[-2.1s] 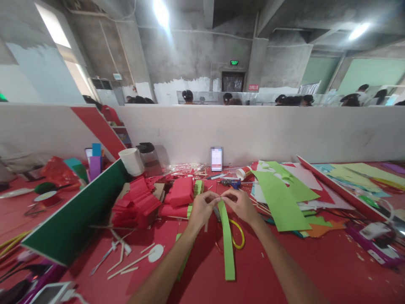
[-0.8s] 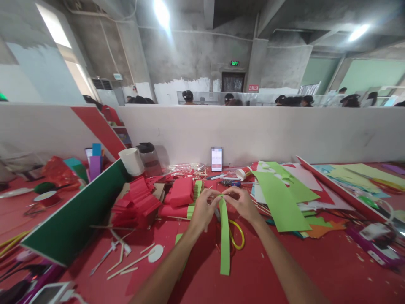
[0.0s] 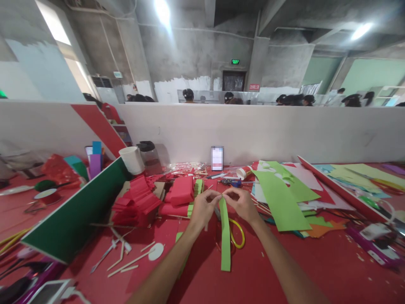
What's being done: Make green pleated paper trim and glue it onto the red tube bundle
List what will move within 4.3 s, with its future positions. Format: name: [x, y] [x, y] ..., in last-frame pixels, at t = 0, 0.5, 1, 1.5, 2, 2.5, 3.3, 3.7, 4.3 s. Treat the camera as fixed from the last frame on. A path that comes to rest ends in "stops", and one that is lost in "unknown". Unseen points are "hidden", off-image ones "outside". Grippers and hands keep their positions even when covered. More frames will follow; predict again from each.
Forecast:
green paper strip: [226, 233] [225, 233] [230, 231] [229, 230] [232, 228] [232, 230] [230, 228] [225, 225] [226, 223]

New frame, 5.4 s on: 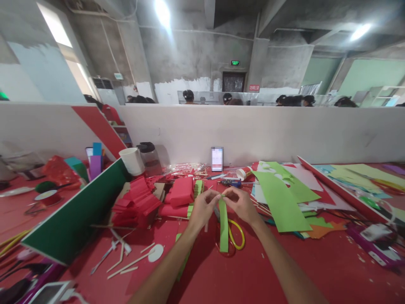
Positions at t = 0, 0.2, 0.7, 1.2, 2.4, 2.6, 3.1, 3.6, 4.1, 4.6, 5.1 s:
green paper strip: [224, 224] [226, 224] [226, 224] [227, 224] [222, 220] [224, 220] [227, 221] [227, 223] [222, 221] [224, 221] [229, 216]

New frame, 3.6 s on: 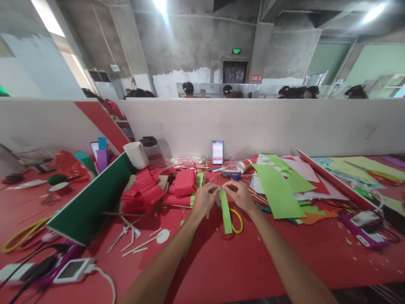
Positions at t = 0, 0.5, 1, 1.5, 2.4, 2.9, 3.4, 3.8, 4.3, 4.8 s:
green paper strip: [226, 210] [222, 209] [223, 208] [228, 204] [221, 201] [222, 207] [223, 205] [222, 200] [226, 201] [226, 204]

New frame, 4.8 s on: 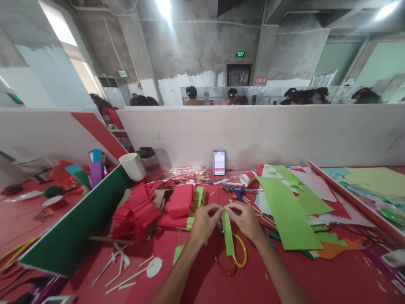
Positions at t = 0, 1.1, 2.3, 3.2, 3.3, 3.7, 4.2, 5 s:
green paper strip: [228, 232] [225, 227] [225, 226] [224, 231] [225, 229] [223, 221] stops

